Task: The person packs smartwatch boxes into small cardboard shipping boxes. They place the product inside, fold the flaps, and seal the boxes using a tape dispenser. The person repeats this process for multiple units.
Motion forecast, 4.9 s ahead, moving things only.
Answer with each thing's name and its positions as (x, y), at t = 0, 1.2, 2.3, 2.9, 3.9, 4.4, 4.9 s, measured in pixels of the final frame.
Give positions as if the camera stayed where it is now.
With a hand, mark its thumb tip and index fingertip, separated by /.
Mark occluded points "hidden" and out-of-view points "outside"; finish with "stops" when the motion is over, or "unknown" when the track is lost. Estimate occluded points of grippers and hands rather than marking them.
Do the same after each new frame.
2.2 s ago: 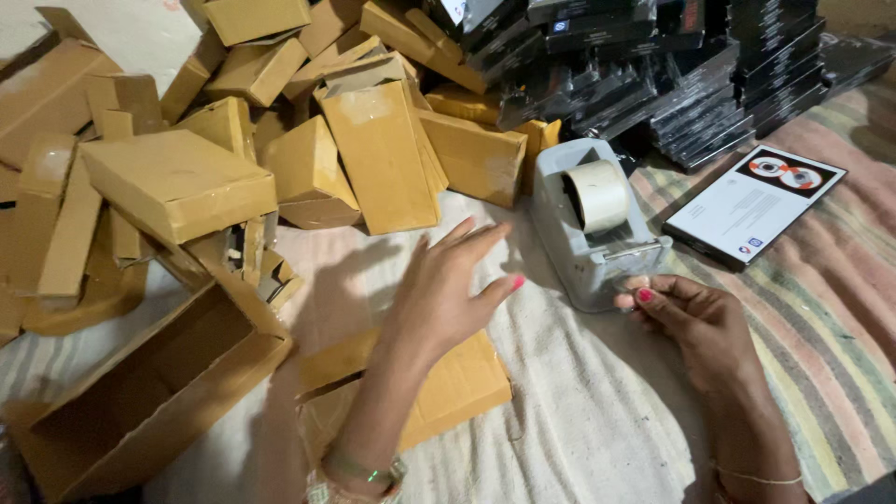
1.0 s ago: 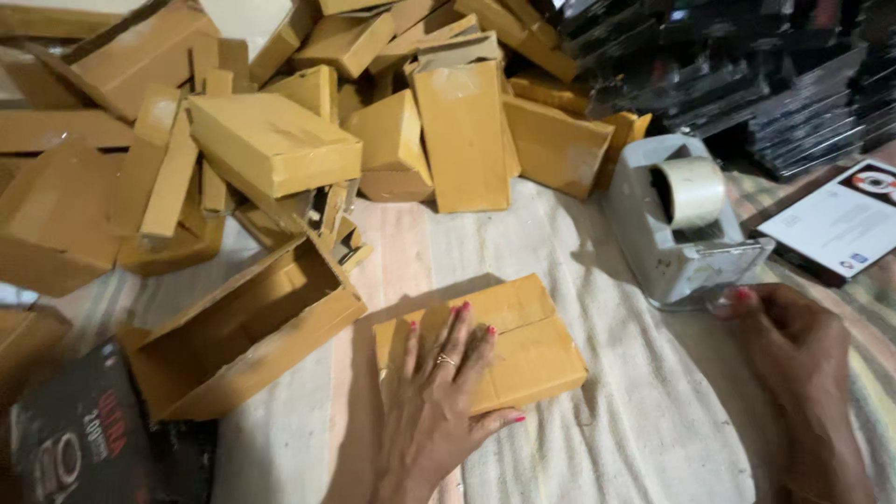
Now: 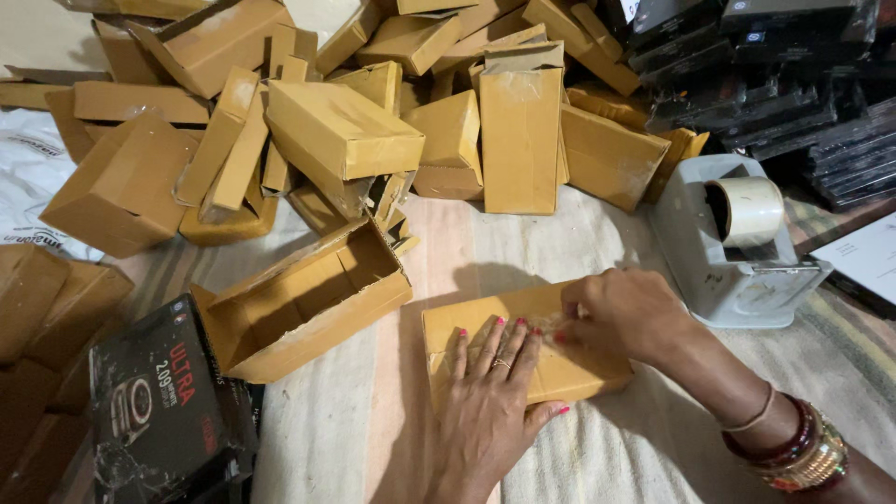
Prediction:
left hand: (563, 409)/(528, 335) (560, 412)/(512, 320) (553, 411)/(498, 316) (503, 411)/(467, 363) (498, 409)/(461, 361) (496, 411)/(461, 356) (498, 410)/(456, 355)
right hand: (561, 339)/(578, 321) (578, 407)/(594, 340) (801, 304)/(791, 313) (712, 324)/(713, 318) (545, 283)/(569, 217) (498, 376)/(506, 292) (763, 249)/(793, 250)

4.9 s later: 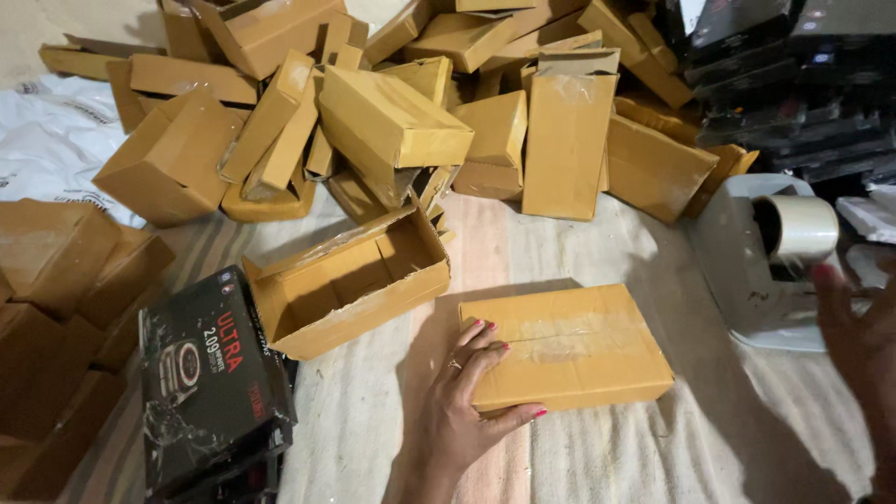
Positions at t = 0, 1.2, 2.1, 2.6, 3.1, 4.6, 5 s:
left hand: (543, 411)/(504, 353) (544, 415)/(493, 351) (537, 417)/(497, 352) (538, 413)/(503, 360) (532, 411)/(499, 364) (510, 350)/(451, 321) (493, 350)/(460, 315)
right hand: (820, 281)/(851, 286) (807, 338)/(806, 343) unknown

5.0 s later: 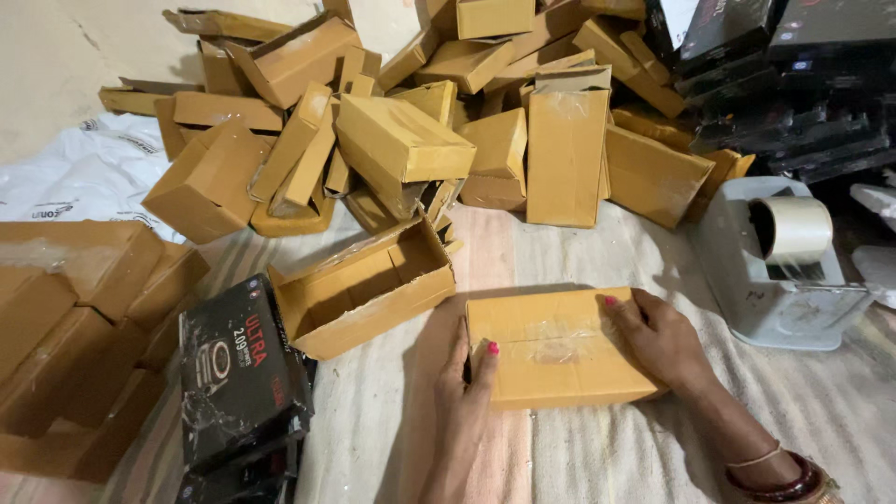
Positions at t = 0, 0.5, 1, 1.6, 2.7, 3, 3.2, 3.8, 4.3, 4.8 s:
small taped cardboard box: (563, 349) (579, 318) (558, 350) (554, 349) (606, 356) (601, 351) (598, 350) (595, 346) (598, 347) (590, 347)
left hand: (492, 347)/(463, 315) (497, 349)/(465, 292) (461, 375)/(491, 348) (515, 380)/(468, 340) (627, 351)/(602, 296) (605, 346)/(577, 303) (603, 344)/(577, 307) (599, 337)/(572, 302) (603, 346)/(577, 301) (600, 349)/(576, 294)
right hand: (614, 302)/(618, 310) (656, 342)/(674, 258) (610, 390)/(593, 343) (621, 364)/(623, 313) (684, 370)/(676, 304) (877, 301)/outside (865, 272)/(881, 285) (867, 312)/(865, 321) (855, 329)/(861, 327) (635, 351)/(624, 331)

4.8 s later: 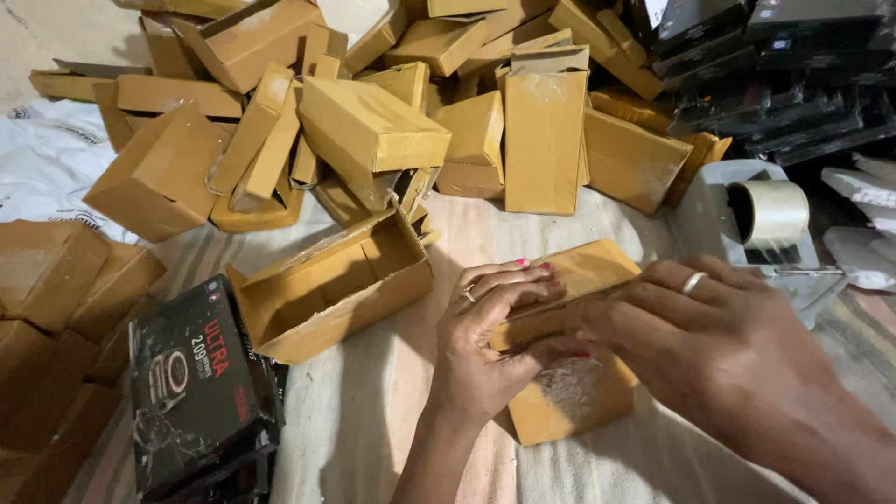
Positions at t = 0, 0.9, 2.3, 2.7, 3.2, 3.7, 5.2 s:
small taped cardboard box: (567, 343) (572, 356) (497, 372) (525, 401) (524, 394) (504, 376) (545, 355)
left hand: (577, 343)/(551, 287) (525, 298)/(534, 258) (411, 383)/(397, 376) (472, 377)/(432, 399) (571, 355)/(576, 301) (524, 309)/(517, 264) (561, 332)/(534, 299)
right hand: (613, 346)/(601, 325) (557, 334)/(547, 307) (633, 334)/(598, 303) (786, 284)/(814, 269) (838, 246)/(831, 247) (829, 290)/(825, 294) (581, 325)/(629, 167)

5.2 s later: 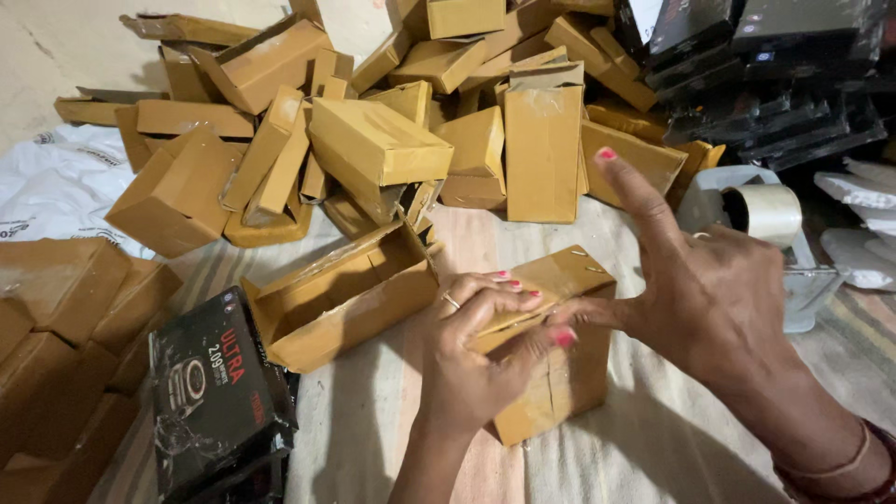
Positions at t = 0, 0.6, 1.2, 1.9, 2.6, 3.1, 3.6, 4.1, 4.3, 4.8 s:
small taped cardboard box: (546, 350) (553, 353) (560, 354) (510, 362) (499, 376) (510, 365) (513, 378) (419, 256) (158, 202) outside
left hand: (559, 327)/(534, 297) (536, 309)/(517, 280) (549, 322)/(521, 279) (431, 390)/(425, 389) (500, 350)/(440, 306) (391, 352)/(393, 328) (465, 408)/(431, 384) (391, 331)/(404, 319) (454, 322)/(457, 329) (444, 319)/(449, 320)
right hand: (580, 322)/(618, 175) (545, 323)/(536, 307) (575, 295)/(563, 266) (567, 326)/(572, 284) (495, 343)/(487, 297) (543, 307)/(538, 282) (542, 305)/(532, 307) (494, 205)/(485, 210) (273, 148)/(271, 157) (25, 201)/(58, 178)

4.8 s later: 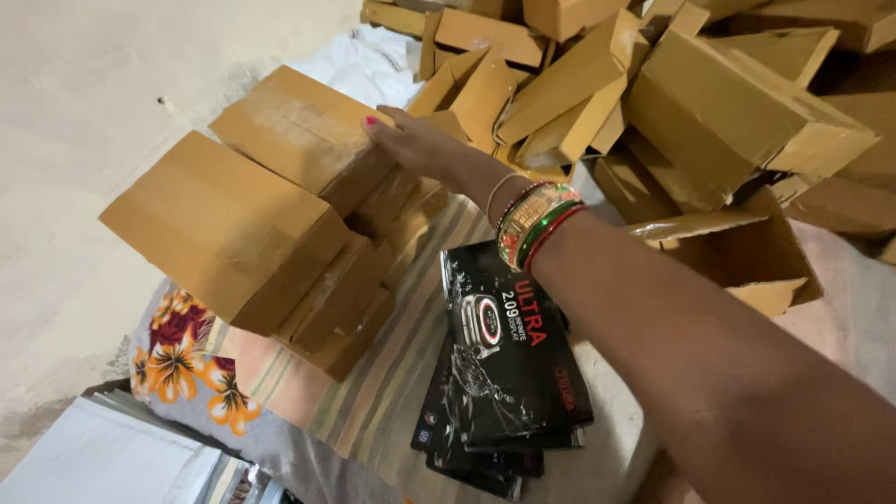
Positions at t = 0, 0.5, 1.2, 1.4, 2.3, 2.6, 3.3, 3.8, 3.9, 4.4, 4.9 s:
small taped cardboard box: (305, 137) (310, 166) stops
open empty cardboard box: (728, 259) (638, 291) (629, 195) (601, 183) (502, 234) stops
black Ultra smartwatch box: (512, 339) (512, 339) (512, 339) (512, 339) (643, 417) (884, 409) (862, 387) outside outside (862, 378) outside
black Ultra smartwatch box: hidden hidden hidden hidden hidden (878, 469) (889, 442) outside stops
left hand: (736, 388)/(736, 389) (743, 400)/(745, 385) (760, 443)/(753, 428) (756, 433)/(752, 423) (762, 410)/(742, 370) (745, 400)/(705, 332) (720, 291)/(679, 269) outside/(827, 299) outside/(868, 310) (774, 332)/(878, 349) (894, 357)/(880, 295)
right hand: (365, 123)/(383, 106) (548, 303)/(547, 257) (666, 287)/(656, 274) (577, 269)/(584, 215) (745, 438)/(675, 331) outside (837, 436)/(895, 320) outside outside outside outside

